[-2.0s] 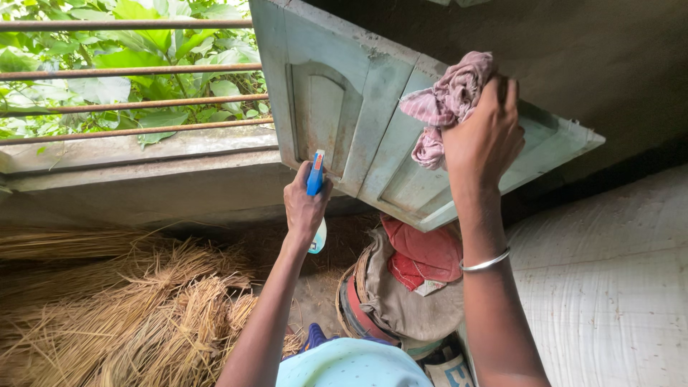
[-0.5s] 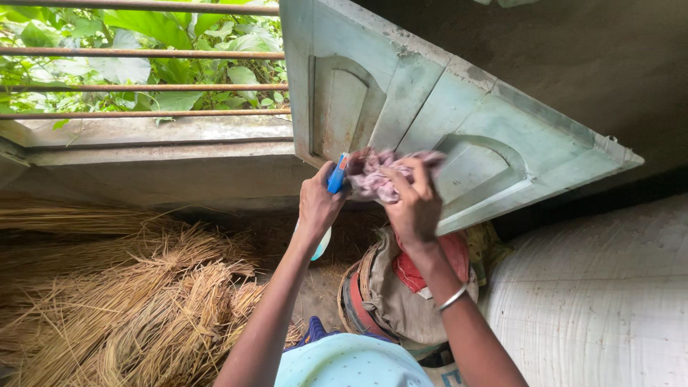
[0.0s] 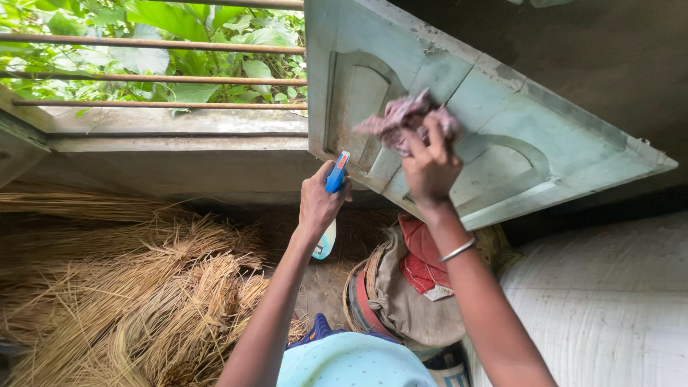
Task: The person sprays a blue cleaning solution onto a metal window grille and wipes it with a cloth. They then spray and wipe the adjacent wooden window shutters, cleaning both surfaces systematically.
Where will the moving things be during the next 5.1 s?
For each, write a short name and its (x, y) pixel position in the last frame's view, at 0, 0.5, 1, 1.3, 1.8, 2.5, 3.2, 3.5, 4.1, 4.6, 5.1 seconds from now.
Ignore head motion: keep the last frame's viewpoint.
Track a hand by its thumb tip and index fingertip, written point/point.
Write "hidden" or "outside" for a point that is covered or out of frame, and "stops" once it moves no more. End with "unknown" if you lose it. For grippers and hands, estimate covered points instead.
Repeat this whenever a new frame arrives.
spray bottle with blue nozzle: (329, 210) (313, 213) (304, 208) (293, 205) (269, 197) (299, 195) (351, 180) (341, 186) (355, 204) (368, 205) (362, 199)
pink cleaning cloth: (409, 120) (364, 191) (345, 65) (330, 101) (318, 154) (322, 137) (429, 83) (383, 191) (386, 177) (396, 195) (507, 147)
left hand: (349, 178)/(344, 177) (334, 180)/(325, 179) (323, 174)/(318, 176) (308, 173)/(305, 175) (283, 165)/(280, 166) (314, 163)/(310, 166) (367, 149)/(362, 149) (356, 155)/(346, 155) (374, 175)/(367, 161) (385, 182)/(382, 163) (382, 167)/(375, 170)
right hand: (407, 135)/(403, 125) (372, 193)/(365, 189) (368, 77)/(358, 55) (335, 123)/(325, 114) (326, 170)/(324, 170) (336, 147)/(337, 133) (433, 110)/(434, 90) (404, 188)/(395, 177) (404, 172)/(397, 182) (405, 189)/(393, 182) (505, 145)/(524, 131)

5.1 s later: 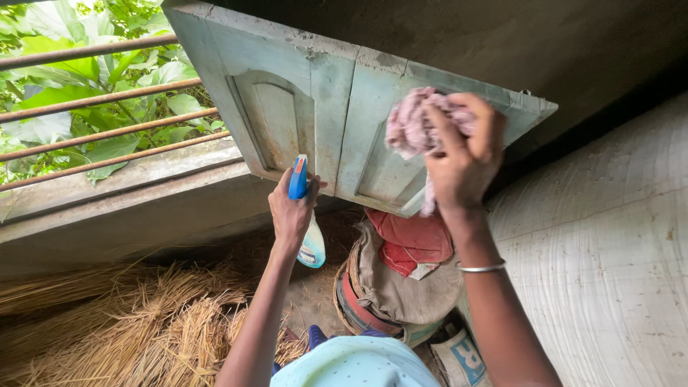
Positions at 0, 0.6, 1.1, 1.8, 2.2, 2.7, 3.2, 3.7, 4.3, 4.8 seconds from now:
spray bottle with blue nozzle: (305, 215) (283, 218) (253, 231) (243, 238) (249, 234) (243, 238) (258, 237) (264, 232) (256, 234) (279, 239)
pink cleaning cloth: (423, 124) (417, 180) (375, 203) (271, 123) (248, 84) (318, 223) (321, 197) (348, 96) (336, 227) (306, 203)
left hand: (315, 178)/(311, 181) (293, 181)/(285, 183) (257, 192)/(253, 196) (244, 196)/(241, 202) (251, 192)/(248, 198) (243, 199)/(240, 204) (261, 198)/(259, 201) (269, 196)/(267, 199) (259, 196)/(258, 197) (291, 193)/(279, 193)
right hand: (422, 121)/(430, 104) (420, 190)/(418, 183) (380, 190)/(375, 193) (277, 133)/(293, 116) (255, 85)/(254, 87) (323, 215)/(317, 207) (337, 188)/(340, 166) (352, 120)/(350, 114) (344, 218)/(342, 213) (329, 204)/(315, 184)

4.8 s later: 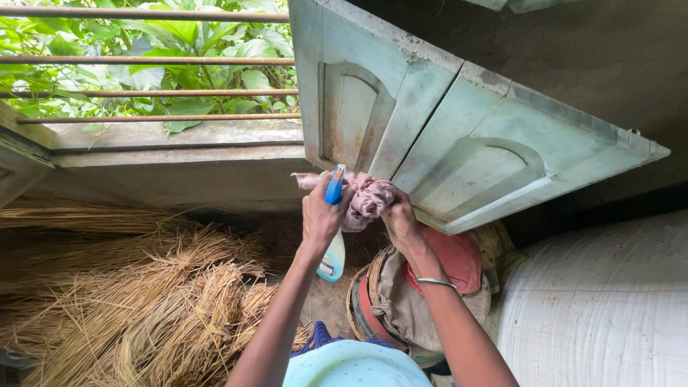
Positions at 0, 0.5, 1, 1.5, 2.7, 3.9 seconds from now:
spray bottle with blue nozzle: (331, 226) (321, 223) (272, 228) (262, 230) (290, 229) (305, 227)
pink cleaning cloth: (361, 199) (356, 199) (333, 82) (323, 146) (345, 97) (483, 183)
left hand: (354, 185)/(341, 183) (335, 188)/(330, 185) (278, 192)/(275, 193) (268, 198)/(266, 197) (298, 196)/(296, 193) (315, 195)/(312, 196)
right hand: (380, 206)/(372, 184) (360, 208)/(352, 203) (339, 112)/(348, 86) (336, 158)/(334, 158) (364, 99)/(372, 80) (475, 207)/(478, 210)

